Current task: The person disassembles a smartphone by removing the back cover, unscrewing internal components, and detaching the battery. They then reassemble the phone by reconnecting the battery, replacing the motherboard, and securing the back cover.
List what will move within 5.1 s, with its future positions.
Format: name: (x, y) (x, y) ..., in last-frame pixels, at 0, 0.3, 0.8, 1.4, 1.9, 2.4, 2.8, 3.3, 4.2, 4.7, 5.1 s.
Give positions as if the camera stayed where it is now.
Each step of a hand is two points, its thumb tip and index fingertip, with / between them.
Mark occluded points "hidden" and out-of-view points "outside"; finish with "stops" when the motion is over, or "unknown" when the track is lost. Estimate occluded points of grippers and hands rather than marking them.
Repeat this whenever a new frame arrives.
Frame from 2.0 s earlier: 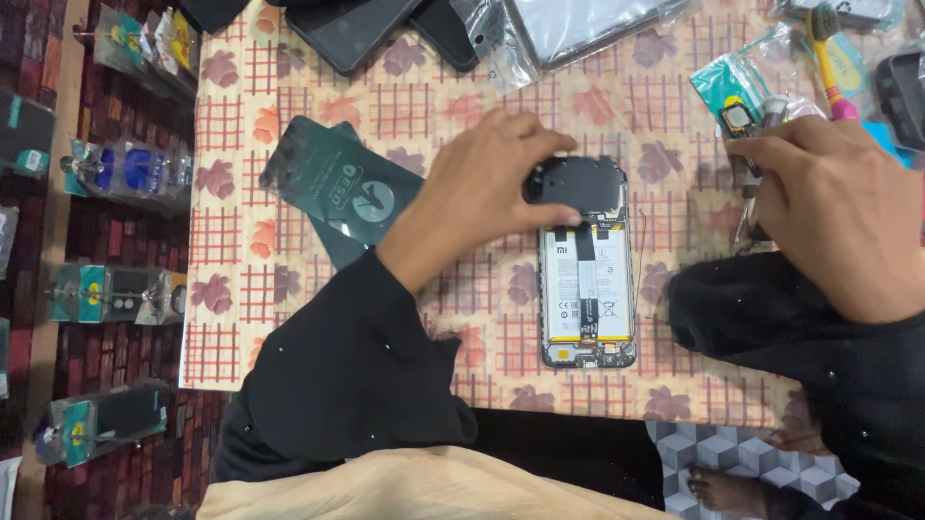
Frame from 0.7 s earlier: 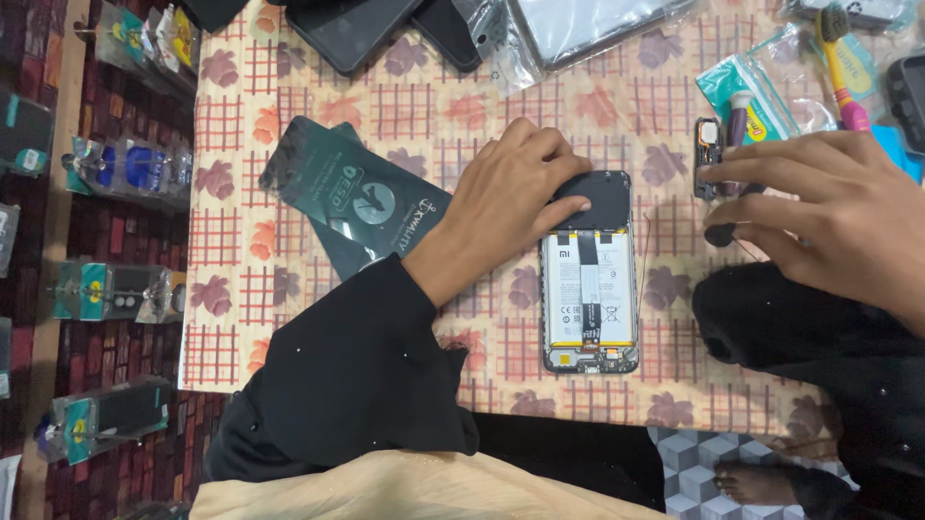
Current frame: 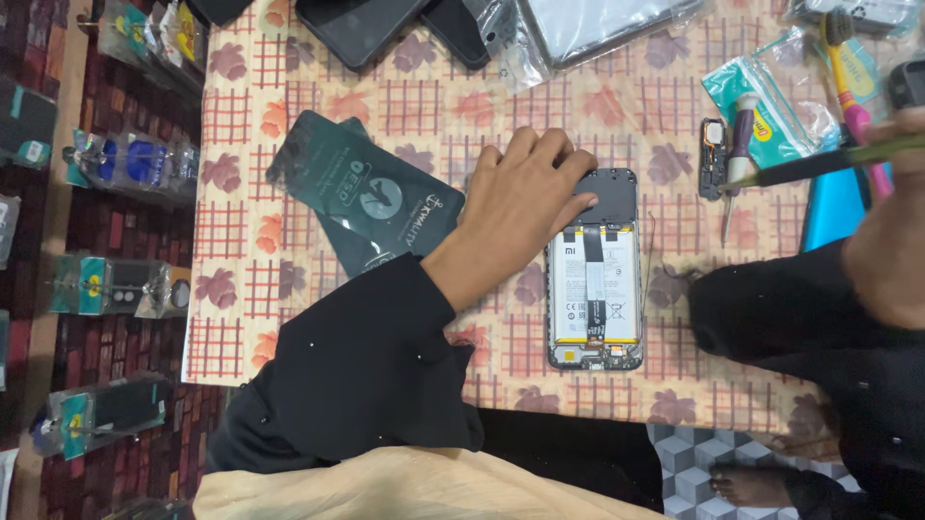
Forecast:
green and black screwdriver: (824, 163) (740, 158) (792, 209) (873, 289) (651, 180) (627, 184) (613, 194) (613, 207) (627, 186) (621, 187) (612, 197)
left hand: (589, 205)/(584, 166) (579, 205)/(595, 158) (579, 207)/(597, 165) (580, 206)/(598, 162) (578, 203)/(579, 166) (580, 202)/(580, 165) (577, 198)/(582, 164) (567, 186)/(579, 163) stops
right hand: (818, 159)/(873, 132) (722, 193)/(797, 132) (737, 201)/(754, 169) (751, 237)/(922, 211) (610, 206)/(686, 156) (620, 206)/(655, 164) (609, 212)/(625, 184) (592, 223)/(632, 187) (594, 208)/(656, 150) (598, 221)/(646, 183) (605, 214)/(641, 181)

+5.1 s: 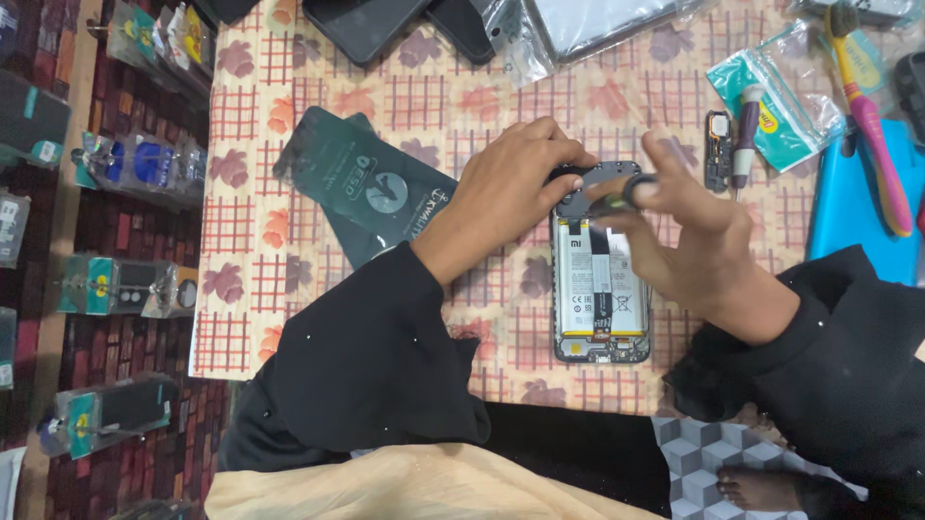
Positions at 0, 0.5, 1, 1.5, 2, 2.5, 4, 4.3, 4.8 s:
opened smartphone: (600, 263) (600, 264) (598, 264) (598, 264) (596, 264) (595, 264) (593, 237) (589, 223) (592, 219)
green and black screwdriver: (617, 198) (687, 162) (653, 161) (647, 150) (629, 155) (625, 162) (690, 242) (757, 210) (767, 228)
left hand: (576, 185)/(586, 164) (582, 192)/(586, 166) (580, 192)/(584, 165) (580, 193)/(587, 164) (579, 192)/(584, 163) (576, 193)/(581, 164) (572, 193)/(573, 143) (577, 214)/(568, 130) (578, 292)/(575, 132)
right hand: (610, 215)/(646, 180) (635, 183)/(727, 130) (625, 178)/(698, 137) (625, 174)/(677, 123) (610, 188)/(672, 137) (602, 176)/(663, 131) (640, 259)/(730, 215) (676, 239)/(810, 157) (710, 242)/(749, 206)

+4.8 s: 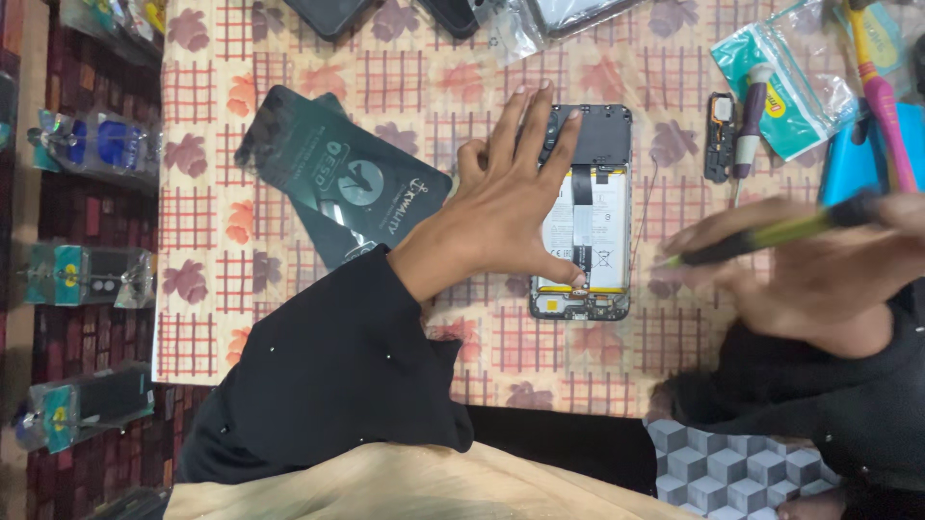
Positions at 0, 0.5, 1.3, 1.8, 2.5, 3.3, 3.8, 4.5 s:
green and black screwdriver: (773, 234) (760, 124) (760, 129) (757, 107) (764, 120) (639, 300) (606, 369) (599, 353)
black speaker module: (718, 137) (719, 131) (726, 121) (725, 122) (724, 105) (573, 311) (556, 311) (570, 301)
left hand: (568, 290)/(567, 117) (568, 292)/(571, 119) (583, 264)/(568, 124) (596, 258)/(602, 127) (579, 324)/(614, 174) (581, 262)/(591, 144) (581, 270)/(590, 147) (564, 318)/(594, 152)
right hand: (710, 247)/(755, 209) (724, 158)/(764, 99) (735, 147)/(770, 116) (763, 134)/(784, 71) (739, 132)/(767, 105) (639, 306)/(609, 289) (621, 347)/(601, 326) (616, 350)/(594, 318)

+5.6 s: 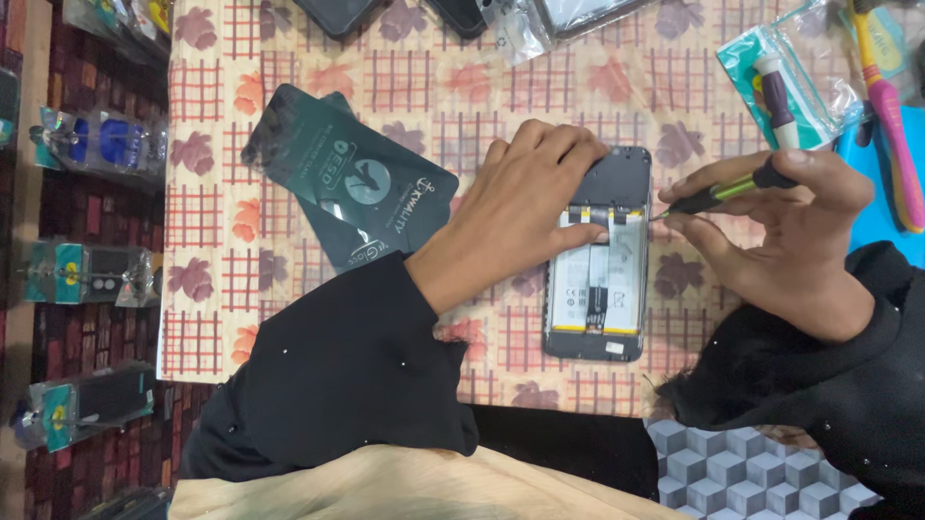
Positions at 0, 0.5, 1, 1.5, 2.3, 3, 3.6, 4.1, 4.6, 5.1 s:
green and black screwdriver: (727, 189) hidden hidden hidden (649, 287) hidden hidden hidden hidden hidden
black speaker module: (593, 347) (567, 353) (591, 330) (571, 318) (598, 299) (721, 180) stops
small circuit board with antenna wire: (604, 356) (604, 356) (604, 356) (604, 356) (604, 356) (603, 348) (597, 344) (602, 347) (598, 348) (626, 348)
left hand: (596, 238)/(598, 148) (594, 213)/(599, 148) (592, 217)/(596, 151) (590, 215)/(595, 146) (589, 223)/(594, 143) (583, 349)/(627, 174) (576, 343)/(619, 179) (577, 343)/(617, 180) (577, 343)/(616, 179) (584, 339)/(620, 182)
right hand: (683, 221)/(761, 159) (600, 376)/(587, 339) (646, 336)/(659, 304) (616, 371)/(604, 304) (638, 343)/(623, 295) (644, 365)/(626, 332) (639, 363)/(599, 330) (636, 349)/(627, 325) (630, 362)/(616, 330) (697, 332)/(677, 307)

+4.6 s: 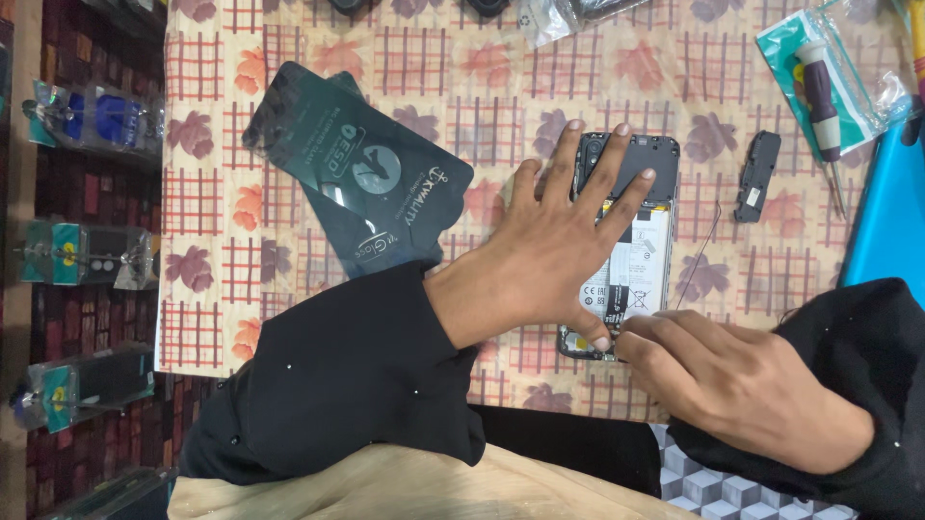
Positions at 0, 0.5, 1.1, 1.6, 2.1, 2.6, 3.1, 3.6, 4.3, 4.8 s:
green and black screwdriver: hidden hidden (889, 159) (826, 201) (768, 121) (741, 155) (726, 153) (715, 140) (711, 137) (719, 144)
small circuit board with antenna wire: (613, 352) (639, 349) (747, 198) (735, 216) stops
left hand: (589, 343)/(642, 172) (596, 340)/(646, 175) (620, 214)/(629, 142) (620, 210)/(623, 140) (619, 227)/(625, 140) (606, 232)/(628, 140) (602, 227)/(626, 140) (607, 200)/(626, 137) stops
right hand: (646, 368)/(633, 335) (716, 336)/(696, 309) (821, 209)/(856, 156) (797, 217)/(894, 161) (726, 140)/(863, 83) (697, 170)/(815, 134) (681, 173)/(785, 140) (673, 169)/(785, 123) (695, 168)/(794, 110) (684, 168)/(784, 116)

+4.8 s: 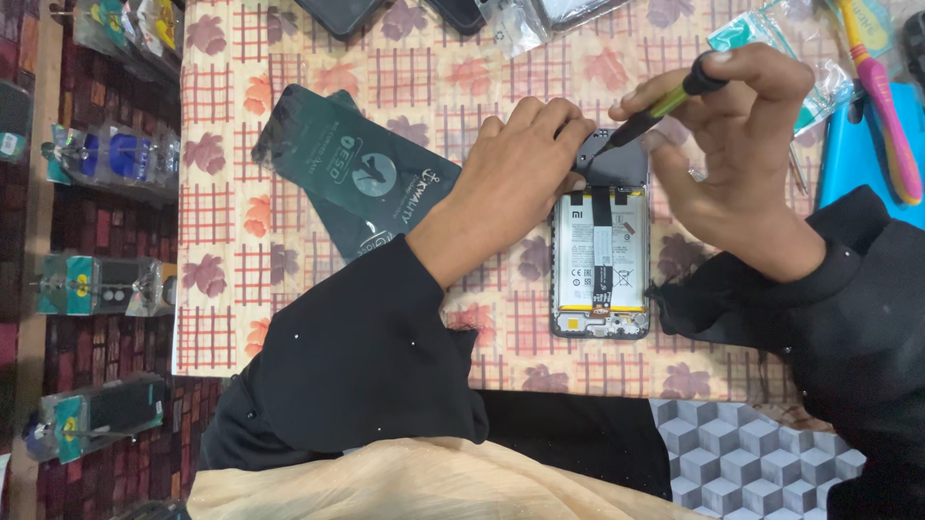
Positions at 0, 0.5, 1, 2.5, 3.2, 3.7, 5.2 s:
green and black screwdriver: (659, 108) (665, 105) (654, 114) (663, 132) (643, 148) (648, 136) (659, 141)
right hand: (637, 137)/(702, 73) (632, 143)/(718, 64) (627, 152)/(708, 75) (622, 165)/(711, 95) (618, 181)/(684, 112) (634, 178)/(691, 110) (614, 167)/(698, 104)

